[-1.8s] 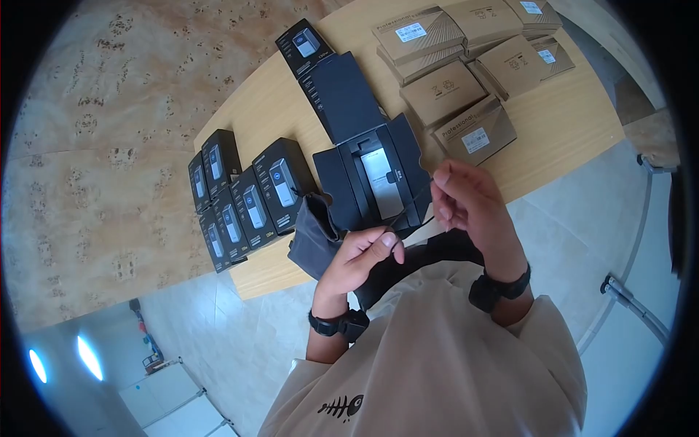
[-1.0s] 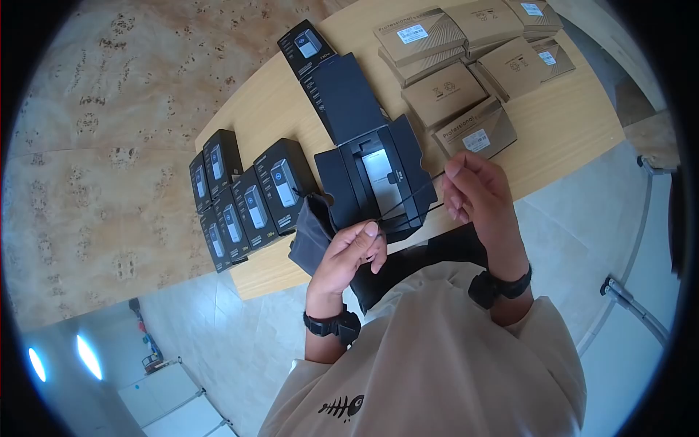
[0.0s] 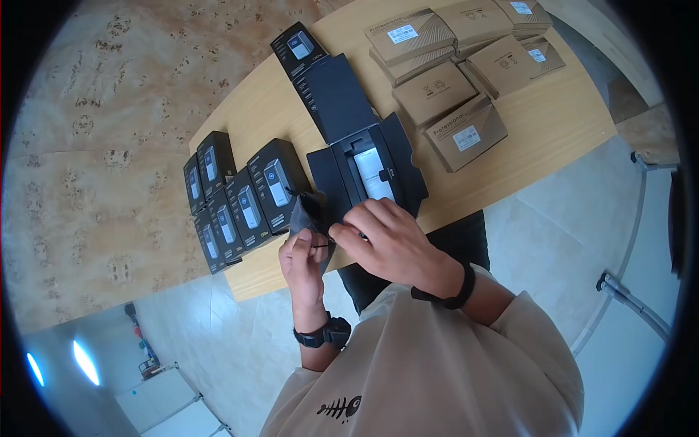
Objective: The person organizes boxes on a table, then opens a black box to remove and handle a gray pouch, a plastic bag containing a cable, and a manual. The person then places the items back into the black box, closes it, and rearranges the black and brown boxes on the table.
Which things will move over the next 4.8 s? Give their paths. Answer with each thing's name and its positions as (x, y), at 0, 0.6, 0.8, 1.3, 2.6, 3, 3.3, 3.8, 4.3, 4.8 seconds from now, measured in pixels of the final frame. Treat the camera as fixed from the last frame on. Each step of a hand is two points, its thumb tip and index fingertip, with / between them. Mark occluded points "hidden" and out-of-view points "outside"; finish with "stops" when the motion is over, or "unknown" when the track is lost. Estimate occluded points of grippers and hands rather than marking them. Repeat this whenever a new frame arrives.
thin black cable: (324, 243) hidden hidden hidden (395, 249) (407, 252) (410, 261) (395, 235) (391, 223) (389, 227)
left hand: (302, 229)/(307, 257) (311, 234)/(325, 251) (310, 237)/(324, 252) (308, 238)/(325, 251) (377, 258)/(365, 253) (382, 270)/(366, 271) (377, 273)/(367, 280) (360, 253)/(362, 281) (351, 243)/(374, 269) (352, 247)/(360, 268)
right hand: (348, 241)/(344, 231) (330, 244)/(323, 227) (327, 245)/(315, 225) (328, 246)/(318, 226) (385, 261)/(388, 254) (403, 235)/(425, 241) (425, 238)/(442, 244) (431, 201)/(438, 223) (424, 198)/(432, 221) (425, 199)/(429, 217)

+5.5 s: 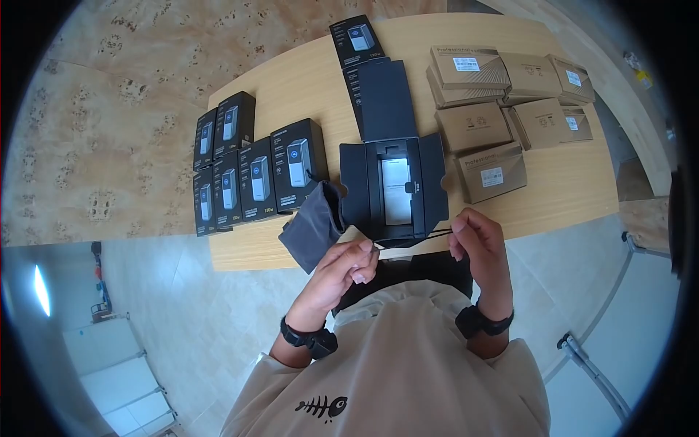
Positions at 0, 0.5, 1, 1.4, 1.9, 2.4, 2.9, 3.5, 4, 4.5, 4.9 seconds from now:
thin black cable: (413, 239) (404, 235) (398, 193) (397, 183) (401, 189) (398, 200) stops
gray drawstring pouch: (312, 226) (312, 226) (312, 226) (312, 226) (312, 226) (318, 207) (320, 217) (320, 232) (312, 263) (339, 263) (343, 257)
left hand: (363, 240)/(348, 269) (341, 235)/(341, 259) (371, 207)/(366, 216) (390, 198)/(383, 199) (395, 206)/(387, 205) (338, 218)/(338, 213) (314, 223)/(307, 202) (315, 215)/(307, 201) (295, 271)/(273, 262) (312, 260)/(293, 233) (310, 261)/(292, 244)
right hand: (454, 221)/(451, 237) (456, 221)/(453, 233) (424, 187)/(434, 195) (400, 199)/(402, 192) (422, 238)/(421, 228) (404, 229)/(417, 205) (398, 228)/(403, 215) (399, 243)/(397, 232) (354, 288)/(351, 243) (357, 260)/(359, 255) (371, 258)/(371, 238)

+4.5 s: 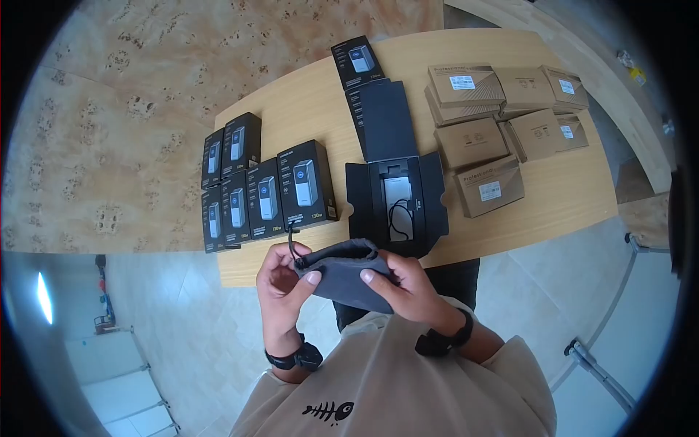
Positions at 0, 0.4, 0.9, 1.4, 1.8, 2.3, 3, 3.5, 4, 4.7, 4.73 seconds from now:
gray drawstring pouch: (345, 277) (349, 272) (357, 274) (352, 284) (386, 243) (382, 201) (385, 193) stops
left hand: (320, 275)/(302, 250) (318, 276)/(301, 260) (321, 281)/(304, 269) (326, 305)/(312, 263) (385, 293)/(386, 267) (385, 232)/(370, 211) (382, 232)/(353, 198) (386, 241)/(380, 214) (396, 237)/(391, 212) (385, 252)/(384, 230) (386, 252)/(386, 231)
right hand: (362, 274)/(363, 270) (374, 272)/(375, 254) (393, 271)/(389, 254) (367, 284)/(355, 276) (400, 207)/(387, 203) (415, 188)/(416, 154) (410, 246)/(406, 226) (406, 248)/(407, 228) (407, 248)/(410, 233) (404, 252)/(406, 230) (405, 252)/(405, 230)

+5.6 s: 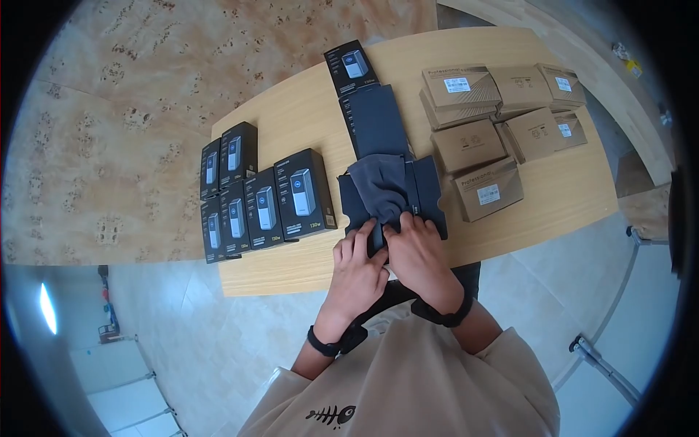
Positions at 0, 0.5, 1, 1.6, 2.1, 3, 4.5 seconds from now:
gray drawstring pouch: (382, 197) (381, 195) (389, 186) (383, 192) (389, 198) (393, 218) (397, 209)
black flip-lid box with robot drawing: (405, 204) (405, 204) (405, 204) (393, 212) stops
left hand: (381, 269)/(386, 251) (366, 227)/(367, 199) (389, 227)/(391, 201) (392, 237)/(394, 211) (386, 231)/(389, 204) (345, 235)/(338, 209) (400, 229)/(402, 209)
right hand: (393, 243)/(388, 227) (400, 239)/(395, 213) (396, 239)/(395, 219) (400, 218)/(395, 187) (396, 229)/(398, 208) (447, 240)/(451, 214) (431, 241)/(436, 220)

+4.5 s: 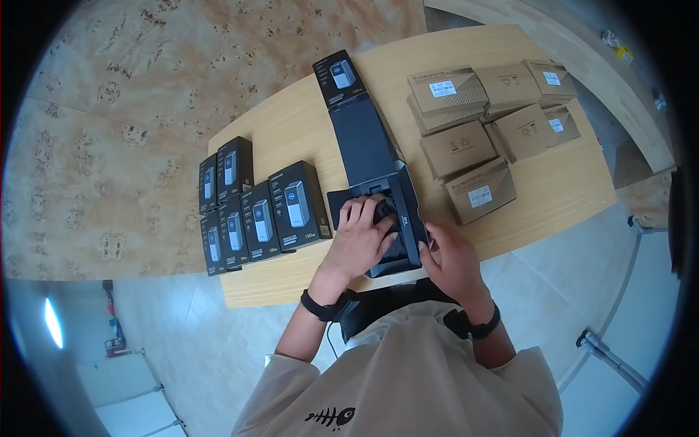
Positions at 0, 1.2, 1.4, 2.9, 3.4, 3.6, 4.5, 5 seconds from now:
left hand: (392, 236)/(393, 216) (388, 274)/(384, 246) (391, 273)/(391, 249) (381, 279)/(363, 248) (371, 281)/(355, 245) (369, 282)/(355, 245) (414, 251)/(414, 214) (420, 254)/(412, 211)
right hand: (423, 247)/(426, 225) (404, 262)/(402, 239) (404, 258)/(402, 236) (410, 239)/(405, 216) (404, 281)/(404, 242) (405, 280)/(404, 254) (346, 279)/(366, 284) (340, 263)/(357, 267)

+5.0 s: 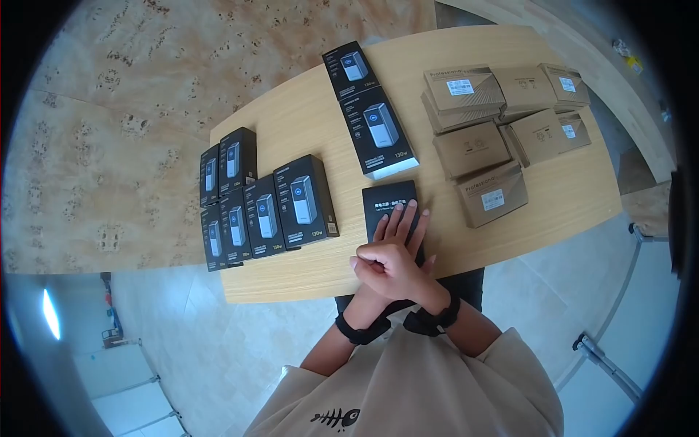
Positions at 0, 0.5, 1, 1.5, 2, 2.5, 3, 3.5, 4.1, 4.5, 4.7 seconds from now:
black flip-lid box with robot drawing: (393, 228) (391, 222) (390, 217) (380, 216) (375, 244) (357, 247) (340, 233) (336, 228) (339, 227) (339, 225) (335, 219)
left hand: (431, 257)/(425, 212) (430, 257)/(424, 214) (427, 257)/(426, 216) (422, 254)/(419, 212) (346, 270)/(345, 266) (335, 264)/(334, 264) (332, 262)/(330, 264) (331, 262)/(330, 262) stops
right hand: (350, 265)/(368, 270) (363, 257)/(383, 259) (369, 256)/(385, 259) (364, 246)/(380, 251) (377, 258)/(383, 226) (352, 275)/(348, 234) (334, 261)/(331, 221) (331, 256)/(329, 216) (331, 256)/(330, 216) (331, 254)/(331, 214) (328, 246)/(329, 207)

